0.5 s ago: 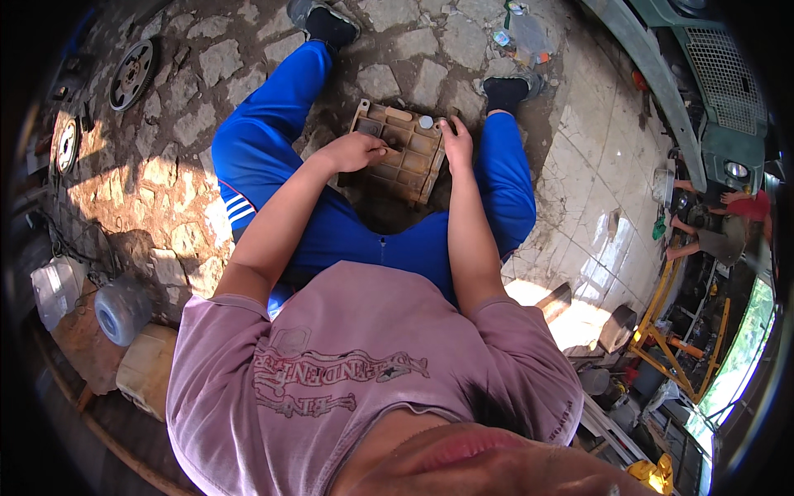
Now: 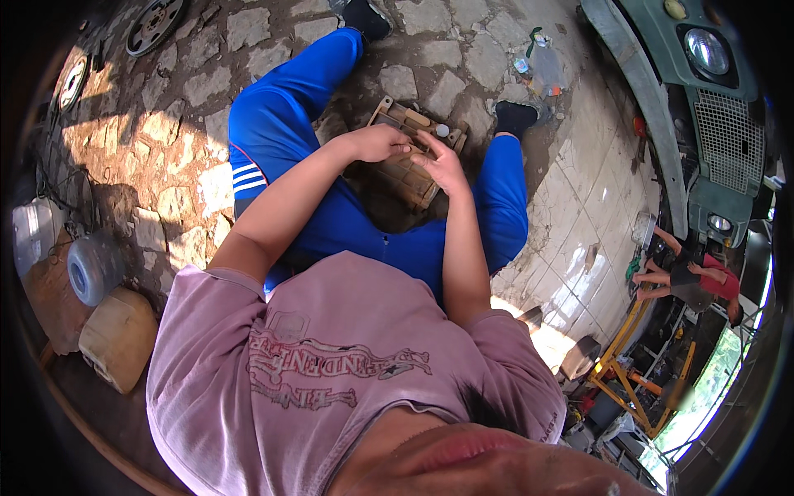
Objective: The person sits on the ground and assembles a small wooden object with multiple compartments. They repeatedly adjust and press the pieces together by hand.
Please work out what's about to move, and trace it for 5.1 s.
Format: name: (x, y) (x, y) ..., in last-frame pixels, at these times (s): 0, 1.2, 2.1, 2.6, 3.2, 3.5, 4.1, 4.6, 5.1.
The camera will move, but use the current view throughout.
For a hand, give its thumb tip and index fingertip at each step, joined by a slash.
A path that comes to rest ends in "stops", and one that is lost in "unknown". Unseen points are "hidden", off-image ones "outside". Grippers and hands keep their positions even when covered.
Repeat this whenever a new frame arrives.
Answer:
brown ribbed box-shaped housing: (413, 154) (408, 150) (409, 151) (409, 149) (408, 146) (404, 150) stops
left hand: (407, 151)/(405, 149) (365, 89)/(368, 84) (365, 90)/(368, 86) (362, 91)/(364, 86) (367, 97)/(365, 91) (383, 145)/(382, 112) (374, 145)/(369, 106) (370, 155)/(365, 117) (371, 145)/(368, 111)
right hand: (412, 155)/(419, 132) (372, 148)/(366, 131) (377, 135)/(379, 118) (381, 130)/(383, 126) (380, 149)/(389, 125) (420, 153)/(423, 141) (436, 121)/(451, 122) (433, 126)/(452, 125) (430, 127)/(451, 123)

